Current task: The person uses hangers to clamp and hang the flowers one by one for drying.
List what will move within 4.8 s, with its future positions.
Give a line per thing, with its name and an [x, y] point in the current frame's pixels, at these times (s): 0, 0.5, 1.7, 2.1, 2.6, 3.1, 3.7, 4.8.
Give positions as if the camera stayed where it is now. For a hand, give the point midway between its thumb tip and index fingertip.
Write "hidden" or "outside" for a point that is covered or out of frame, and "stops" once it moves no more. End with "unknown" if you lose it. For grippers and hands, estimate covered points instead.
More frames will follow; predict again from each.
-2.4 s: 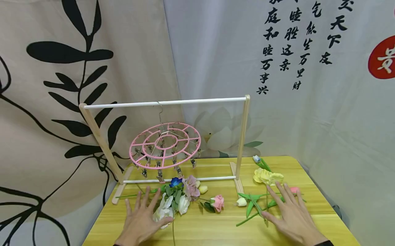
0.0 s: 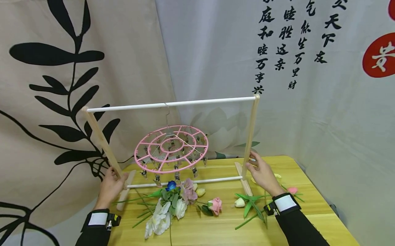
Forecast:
wooden rack with white rails: [173, 104] [183, 103] [197, 105] stops
pink round clip hanger: [172, 147] [181, 146] [193, 150] stops
blue rose: [171, 187] [171, 187] [171, 187] [171, 187] [171, 187] [171, 187] [174, 194] [177, 197]
left hand: [117, 168] [125, 168] [134, 173] [135, 179] [162, 196] [175, 225] [187, 225] [208, 216]
right hand: [245, 157] [254, 156] [267, 161] [267, 164] [257, 178] [239, 194] [224, 211] [221, 225]

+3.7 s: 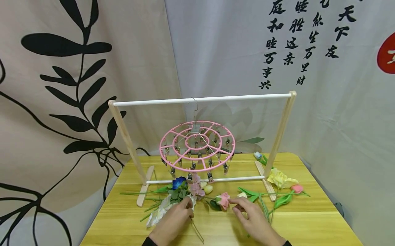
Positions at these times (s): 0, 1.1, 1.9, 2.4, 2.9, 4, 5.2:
blue rose: [178, 186] [181, 190] [194, 202] [202, 210] [209, 211] [212, 206] [214, 206]
left hand: [190, 218] [211, 209] [202, 197] [205, 196] [207, 194] [207, 192] [210, 189]
right hand: [227, 205] [224, 219] [236, 195] [234, 179] [219, 170] [212, 174] [211, 172]

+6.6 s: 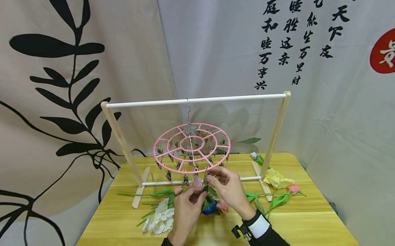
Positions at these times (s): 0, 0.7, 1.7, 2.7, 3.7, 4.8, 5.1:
blue rose: [209, 205] [202, 204] [190, 199] [178, 192] [177, 196] stops
left hand: [205, 190] [197, 191] [176, 188] [165, 180] [160, 189] [206, 217] [220, 224]
right hand: [204, 174] [209, 179] [218, 190] [220, 199] [241, 199] [251, 201] [249, 201]

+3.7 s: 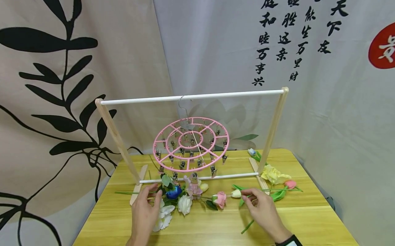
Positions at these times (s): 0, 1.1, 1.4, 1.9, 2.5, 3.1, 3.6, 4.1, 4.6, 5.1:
yellow flower: [273, 176] [273, 176] [272, 180] [275, 185] [274, 187] [275, 187] [275, 185] [285, 195] [238, 209] [234, 214]
left hand: [158, 187] [204, 215] [218, 221] [227, 217] [230, 217] [232, 213] [229, 207] [221, 204] [221, 200] [219, 198]
right hand: [239, 195] [248, 198] [246, 198] [239, 193] [233, 195] [239, 198] [241, 200] [244, 183] [227, 182] [214, 186]

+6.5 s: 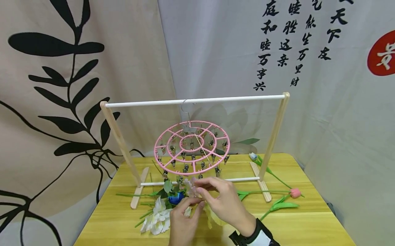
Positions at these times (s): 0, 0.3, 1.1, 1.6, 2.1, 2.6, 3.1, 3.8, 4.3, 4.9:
yellow flower: [213, 216] [205, 214] [201, 211] [204, 214] [208, 213] [210, 209] [211, 212] [207, 209] [200, 204] [191, 194]
left hand: [202, 201] [193, 200] [190, 196] [192, 197] [195, 198] [199, 195] [201, 194] [195, 193] [188, 190] [176, 184]
right hand: [193, 187] [184, 185] [185, 181] [184, 181] [190, 179] [193, 179] [194, 179] [191, 179] [197, 188] [216, 193]

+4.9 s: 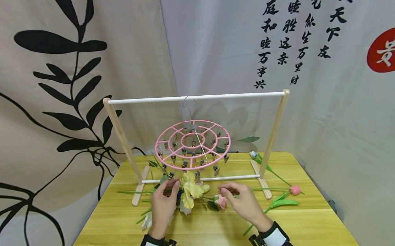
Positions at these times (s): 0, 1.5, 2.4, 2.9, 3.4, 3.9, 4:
pink tulip: [279, 202] [280, 200] [284, 202] [272, 195] [227, 191] [224, 198] [224, 198]
left hand: [177, 181] [198, 201] [216, 208] [220, 207] [228, 195] [223, 194] [222, 194]
right hand: [216, 189] [251, 218] [243, 189] [233, 178] [215, 181] [209, 182] [209, 182]

